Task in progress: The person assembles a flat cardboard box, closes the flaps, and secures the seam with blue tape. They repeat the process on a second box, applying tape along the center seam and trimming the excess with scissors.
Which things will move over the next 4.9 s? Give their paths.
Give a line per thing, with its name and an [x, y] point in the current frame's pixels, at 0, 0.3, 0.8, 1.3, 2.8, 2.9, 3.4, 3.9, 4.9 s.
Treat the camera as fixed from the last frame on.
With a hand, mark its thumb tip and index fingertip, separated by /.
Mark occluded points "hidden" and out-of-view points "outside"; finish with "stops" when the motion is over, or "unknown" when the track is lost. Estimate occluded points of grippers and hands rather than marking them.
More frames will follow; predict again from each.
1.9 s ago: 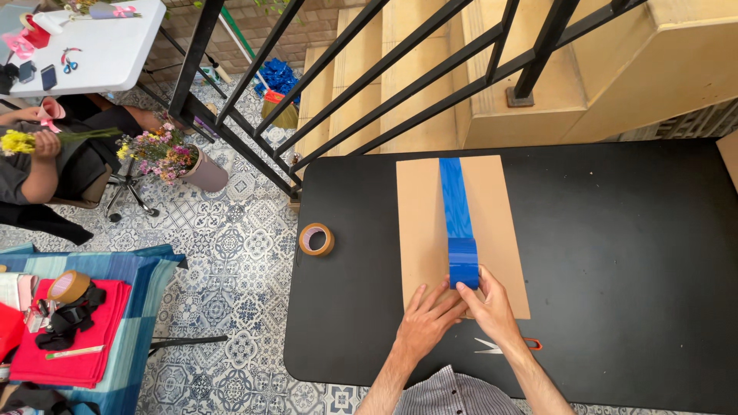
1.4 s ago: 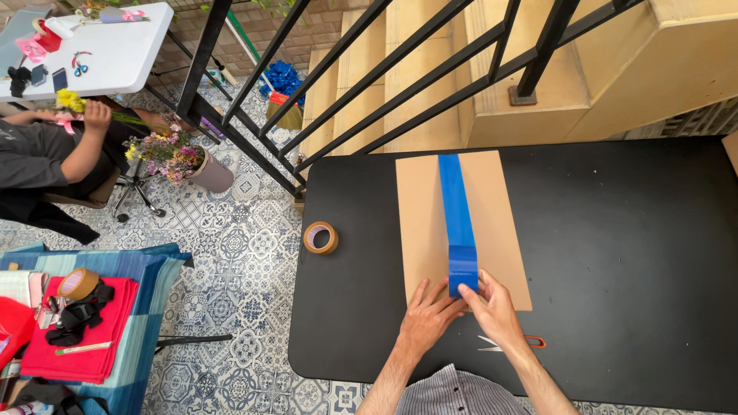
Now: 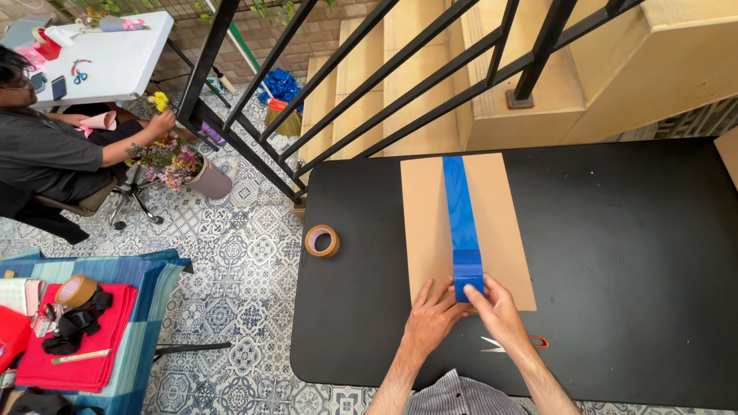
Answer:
blue tape roll: [468, 276] [474, 277] [481, 303] [486, 310] [489, 331] [491, 342] [495, 357] [500, 368] [492, 360]
left hand: [466, 309]/[467, 303] [465, 308]/[465, 304] [465, 311]/[468, 295] [465, 310]/[470, 302] [463, 306]/[470, 296] [460, 305]/[465, 300] [462, 301]/[465, 298] [464, 306]/[470, 296] [477, 288]/[448, 254]
right hand: [467, 287]/[456, 278] [469, 292]/[463, 277] [480, 302]/[469, 299] [478, 311]/[471, 304] [479, 337]/[471, 325] [482, 346]/[472, 336] [483, 356]/[473, 351] [486, 360]/[474, 360] [478, 362]/[471, 360]

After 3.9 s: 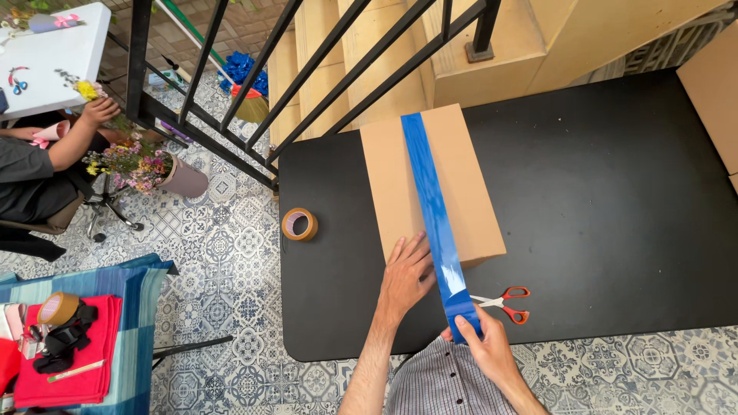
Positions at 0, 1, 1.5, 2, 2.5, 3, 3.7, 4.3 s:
blue tape roll: [464, 322] [460, 314] [457, 304] [453, 291] [457, 293] [451, 297] [450, 304] [451, 306]
red-handled scissors: [502, 302] [502, 302] [502, 302] [502, 302] [502, 302] [513, 301] [523, 305] [495, 289]
left hand: [435, 267]/[439, 256] [444, 248]/[414, 218] [454, 259]/[415, 220] [455, 263]/[414, 220] [451, 261]/[417, 222] [448, 307]/[443, 294] [458, 311]/[463, 308] [461, 314]/[464, 310]
right hand: [457, 315]/[448, 317] [453, 318]/[447, 317] [451, 311]/[444, 302] [449, 303]/[449, 296] [507, 321]/[512, 301] [521, 318]/[527, 304] [531, 340]/[528, 310] [507, 312]/[531, 292]

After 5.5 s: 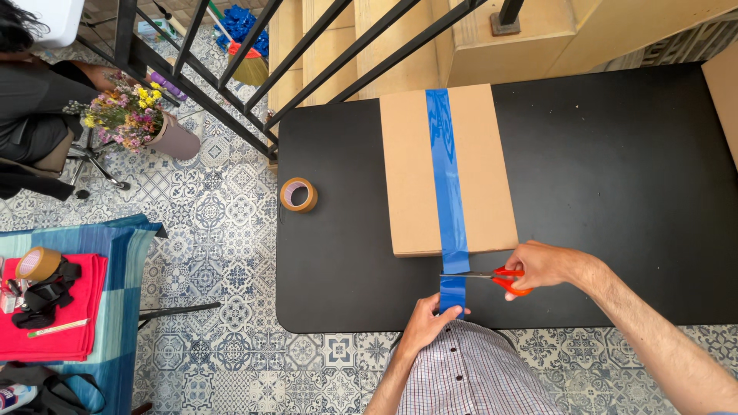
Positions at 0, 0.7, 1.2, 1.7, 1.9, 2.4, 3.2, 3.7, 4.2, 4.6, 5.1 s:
blue tape roll: [453, 299] [369, 292] [330, 281] stops
red-handled scissors: [492, 277] [520, 295] [522, 285] [528, 289] stops
left hand: [461, 305]/[465, 303] [387, 302]/[373, 294] [347, 284]/[341, 285] [370, 275]/[365, 268] [423, 259]/[430, 244] [440, 255]/[433, 243] [452, 258]/[434, 247] [451, 260]/[434, 248] [444, 263]/[434, 248] [443, 259]/[433, 244] [415, 200]/[406, 172]
right hand: [506, 297]/[520, 290] [514, 314]/[526, 295] [512, 283]/[507, 280] [475, 259]/[465, 260] [467, 259]/[462, 258] [460, 258]/[459, 259] [460, 256]/[462, 258] [455, 252]/[473, 243] [458, 255]/[473, 244] [455, 260]/[473, 239] [431, 230]/[424, 202]

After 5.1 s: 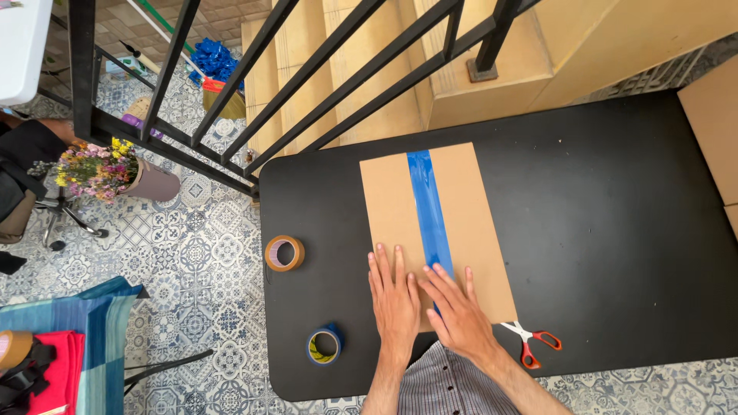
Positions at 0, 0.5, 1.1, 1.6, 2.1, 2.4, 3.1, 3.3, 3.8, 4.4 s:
brown cardboard box: [435, 237] [432, 236] [434, 237] [437, 241] [424, 243] [458, 254] [441, 247] [438, 247] [443, 249] [433, 240]
left hand: [410, 276]/[398, 247] [409, 275]/[397, 246] [409, 275]/[395, 245] [390, 281]/[368, 260] [369, 297]/[380, 291] [369, 298]/[389, 290] [364, 312]/[381, 306] [369, 319]/[375, 312] [381, 317]/[374, 301] [345, 313]/[360, 299]
right hand: [429, 309]/[420, 280] [422, 260]/[409, 231] [408, 161]/[392, 142] [506, 232]/[501, 211] [498, 285]/[493, 255] [459, 322]/[452, 287] [502, 304]/[515, 274] [500, 304]/[514, 272] [505, 322]/[500, 306] [450, 356]/[445, 336]

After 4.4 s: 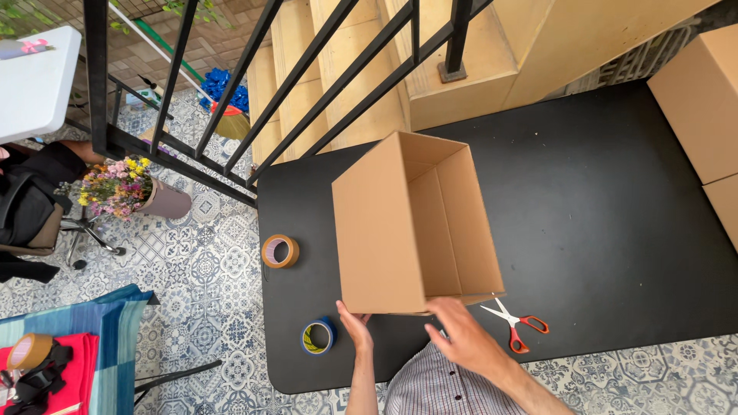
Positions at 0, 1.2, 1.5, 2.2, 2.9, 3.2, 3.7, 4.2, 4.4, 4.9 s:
left hand: [338, 304]/[353, 292] [389, 328]/[390, 313] [405, 321]/[394, 316] [415, 306]/[402, 280] [428, 285]/[417, 260] [429, 285]/[419, 258] [419, 279]/[414, 258] [400, 273]/[376, 258] stops
right hand: [426, 328]/[423, 310] [450, 310]/[438, 301] [453, 305]/[449, 293] [439, 285]/[435, 269] [433, 278]/[436, 252] [433, 278]/[436, 251] [419, 231]/[420, 208] [421, 173]/[430, 144] [415, 168]/[416, 137] [413, 178]/[411, 150]

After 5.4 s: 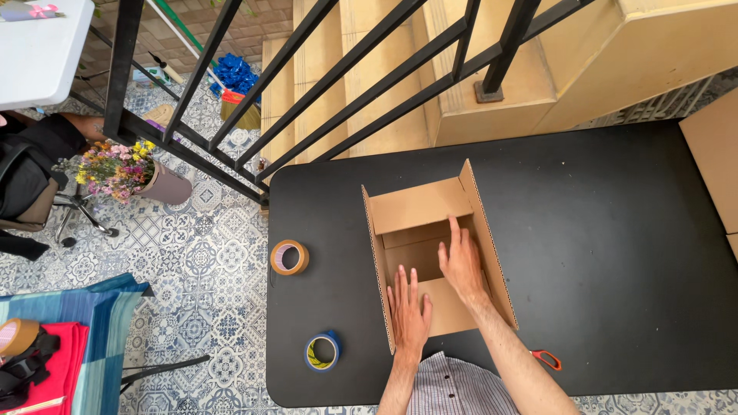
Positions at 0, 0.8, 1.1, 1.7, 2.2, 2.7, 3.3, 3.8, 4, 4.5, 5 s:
left hand: [424, 295]/[413, 270] [419, 298]/[412, 272] [447, 322]/[448, 298] [383, 249]/[375, 223] [394, 246]/[386, 221] [428, 251]/[418, 225] [423, 257]/[420, 234] [429, 258]/[417, 233] [427, 257]/[416, 231] [415, 253]/[415, 235] [411, 250]/[413, 235]
right hand: [443, 243]/[450, 216] [441, 261]/[450, 230] [441, 261]/[451, 230] [442, 264]/[451, 230] [440, 264]/[449, 230] [439, 264]/[450, 231] [421, 264]/[419, 248] [474, 238]/[476, 211] [455, 243]/[457, 214] [425, 258]/[426, 233] [425, 260]/[424, 237]

